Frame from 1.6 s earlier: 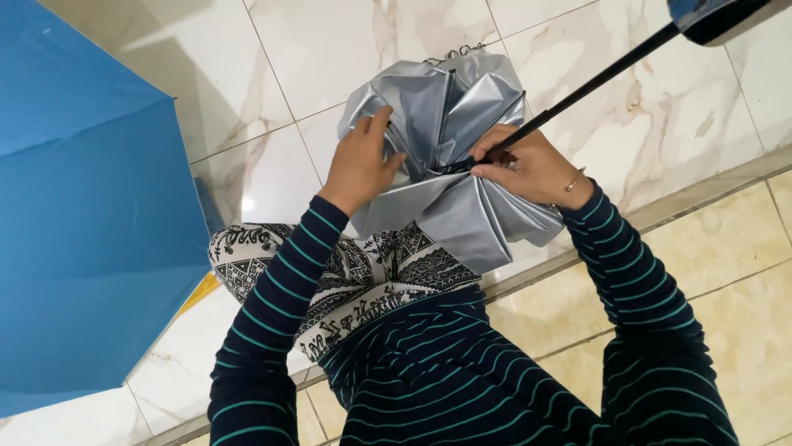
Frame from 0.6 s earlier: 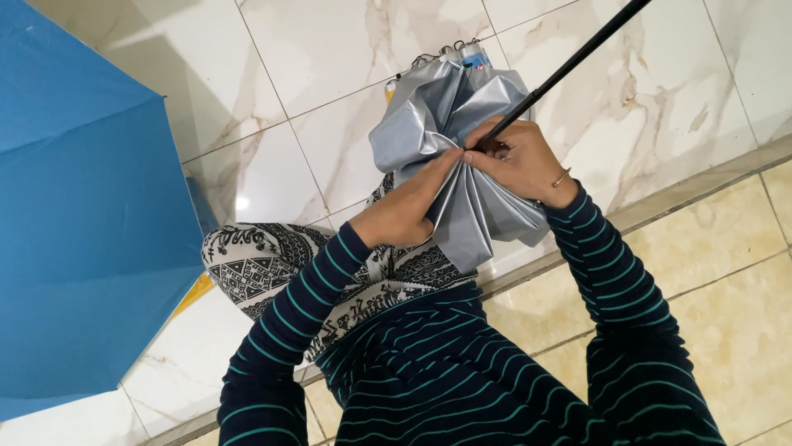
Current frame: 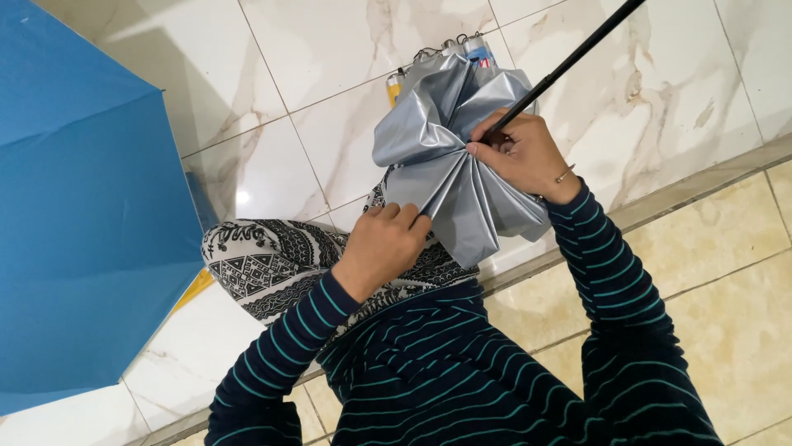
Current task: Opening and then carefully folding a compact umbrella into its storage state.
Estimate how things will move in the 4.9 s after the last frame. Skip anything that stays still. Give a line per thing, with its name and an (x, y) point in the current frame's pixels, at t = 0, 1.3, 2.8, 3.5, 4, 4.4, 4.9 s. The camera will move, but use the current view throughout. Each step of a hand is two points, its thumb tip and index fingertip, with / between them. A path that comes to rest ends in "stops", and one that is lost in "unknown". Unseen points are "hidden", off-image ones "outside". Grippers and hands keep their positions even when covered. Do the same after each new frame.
silver and blue compact umbrella: (460, 146) (452, 148) (442, 147) (451, 143) (456, 144) stops
left hand: (424, 230)/(417, 229) (494, 224)/(447, 165) (396, 142)/(386, 101) (423, 190)/(444, 134) (433, 197)/(456, 143) (438, 218)/(437, 188) (404, 204)/(399, 208)
right hand: (471, 146)/(472, 137) (462, 164)/(467, 144) (462, 166)/(466, 154) (458, 157)/(460, 133) (458, 152)/(458, 137) (463, 142)/(464, 130) (467, 139)/(469, 129)

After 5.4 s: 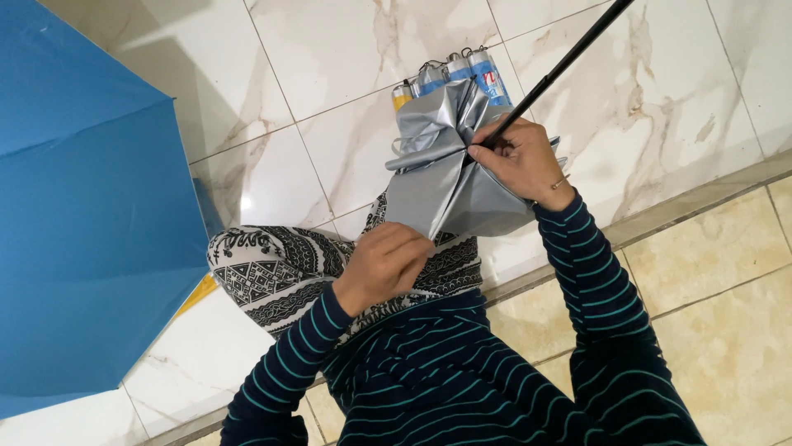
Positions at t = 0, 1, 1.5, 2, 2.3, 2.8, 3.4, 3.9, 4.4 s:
silver and blue compact umbrella: (463, 154) (456, 164) (459, 159) (462, 163) (465, 164) (465, 169) (462, 170) (465, 165) (459, 163)
left hand: (426, 245)/(432, 246) (473, 219)/(454, 170) (495, 222)/(457, 167) (474, 235)/(455, 179) (434, 180)/(433, 159) (446, 152)/(449, 122) (445, 157)/(471, 123) (442, 163)/(477, 143) (438, 156)/(439, 153)
right hand: (471, 149)/(471, 140) (470, 172)/(471, 153) (461, 167)/(479, 154) (473, 157)/(482, 150) (480, 163)/(487, 156) (476, 176)/(484, 169) (466, 169)/(473, 146) (471, 155)/(475, 143) (470, 155)/(473, 147)

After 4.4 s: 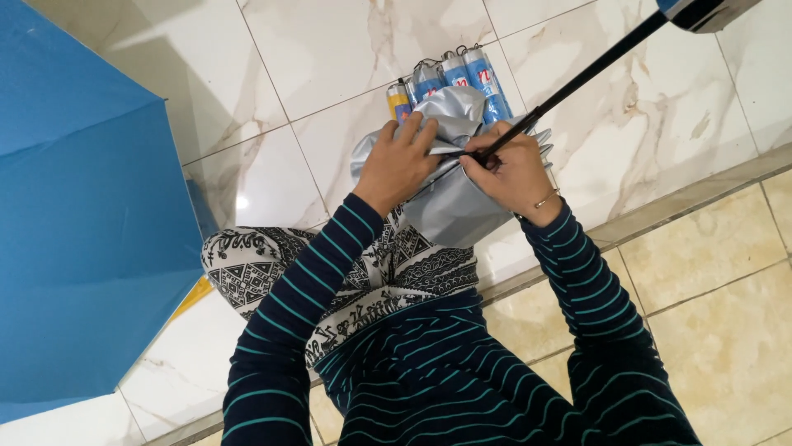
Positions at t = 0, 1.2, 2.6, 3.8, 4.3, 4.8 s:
silver and blue compact umbrella: (453, 164) (444, 171) (451, 167) (455, 180) (456, 177) (460, 164)
left hand: (432, 156)/(434, 153) (395, 188)/(385, 188) (382, 211)/(370, 169) (368, 164)/(367, 165) (380, 162)/(395, 158) (373, 154)/(376, 130)
right hand: (464, 155)/(467, 147) (458, 154)/(459, 149) (469, 153)/(470, 148) (465, 181)/(459, 175) (465, 178)/(461, 171) (474, 157)/(474, 152)

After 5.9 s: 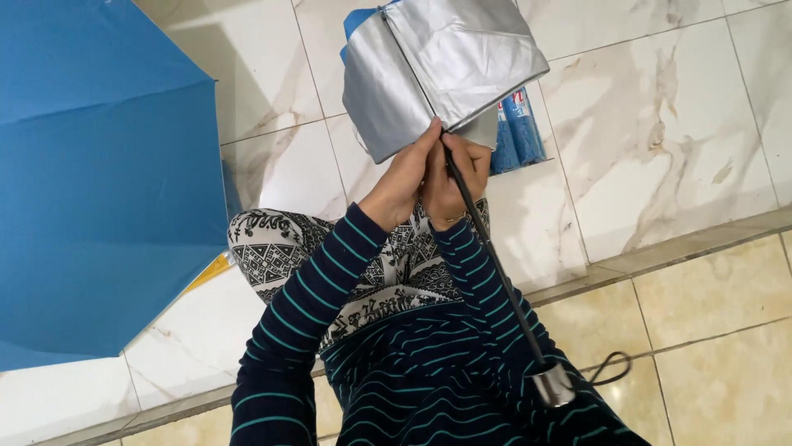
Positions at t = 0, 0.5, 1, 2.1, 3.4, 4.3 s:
silver and blue compact umbrella: (433, 81) (429, 83) (405, 135) (404, 167) (417, 208) (417, 214)
left hand: (449, 115)/(452, 141) (415, 133)/(412, 150) (370, 185)/(364, 178) (346, 191)/(361, 140) (352, 209)/(398, 195) (370, 217)/(379, 204)
right hand: (437, 140)/(445, 136) (393, 178)/(388, 166) (445, 151)/(488, 96) (429, 181)/(466, 140) (396, 176)/(399, 162) (395, 173)/(403, 159)

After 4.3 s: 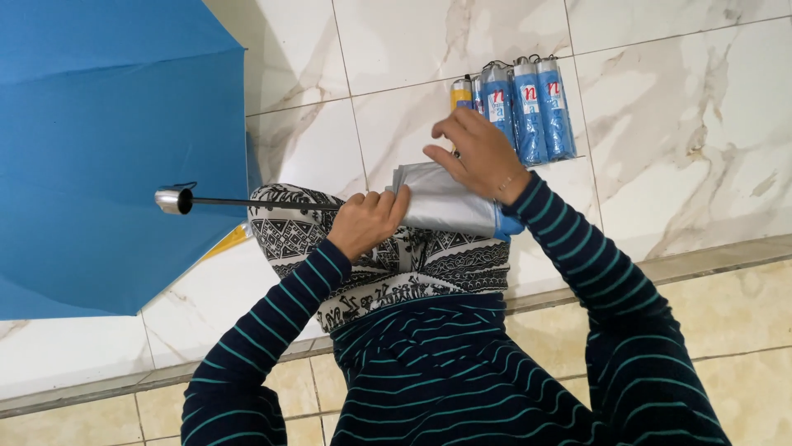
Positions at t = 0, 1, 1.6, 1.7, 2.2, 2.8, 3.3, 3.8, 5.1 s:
silver and blue compact umbrella: (443, 201) (440, 189) (436, 200) (436, 195) (434, 205) (439, 215) (440, 207) (439, 210) (426, 219)
left hand: (394, 200)/(405, 187) (398, 195)/(423, 180) (404, 222)/(420, 183) (402, 216)/(417, 183) (397, 206)/(420, 185) (400, 213)/(421, 202) (403, 200)/(428, 188) (415, 231)/(425, 187) (420, 219)/(410, 197)
right hand: (425, 157)/(434, 143) (445, 210)/(428, 171) (438, 197)/(427, 181) (435, 208)/(426, 178) (423, 195)/(432, 191) (428, 173)/(435, 166) (451, 215)/(440, 187) (447, 219)/(436, 191) (432, 234)/(424, 210)

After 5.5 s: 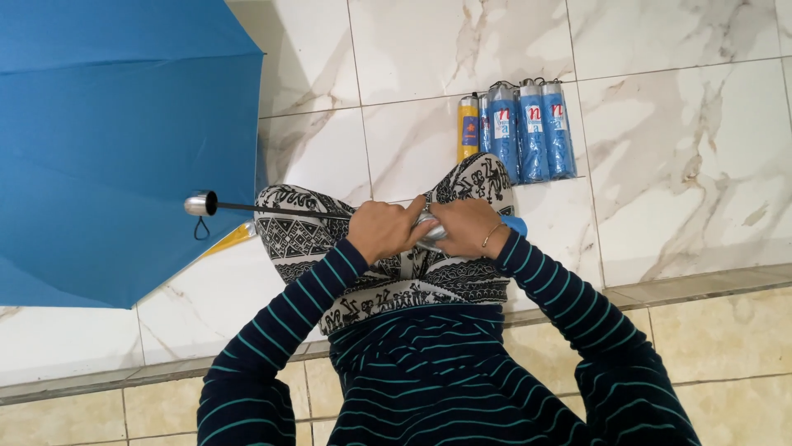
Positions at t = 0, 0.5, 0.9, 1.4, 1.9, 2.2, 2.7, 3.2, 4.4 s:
silver and blue compact umbrella: (433, 224) (438, 240) (424, 199) (417, 178) (416, 183) (432, 194) (460, 217) (465, 224) (458, 221)
left hand: (431, 226)/(418, 207) (411, 224)/(407, 210) (389, 188)/(388, 184) (387, 180)/(375, 164) (397, 189)/(379, 165) (418, 200)/(401, 172) (447, 225)/(437, 195) (450, 230)/(445, 202) (449, 217)/(438, 197)
right hand: (437, 242)/(433, 223) (441, 211)/(431, 225) (439, 173)/(420, 181) (422, 198)/(415, 194) (426, 220)/(424, 205) (444, 232)/(443, 207) (479, 233)/(473, 230) (483, 234)/(479, 230) (479, 227)/(477, 216)

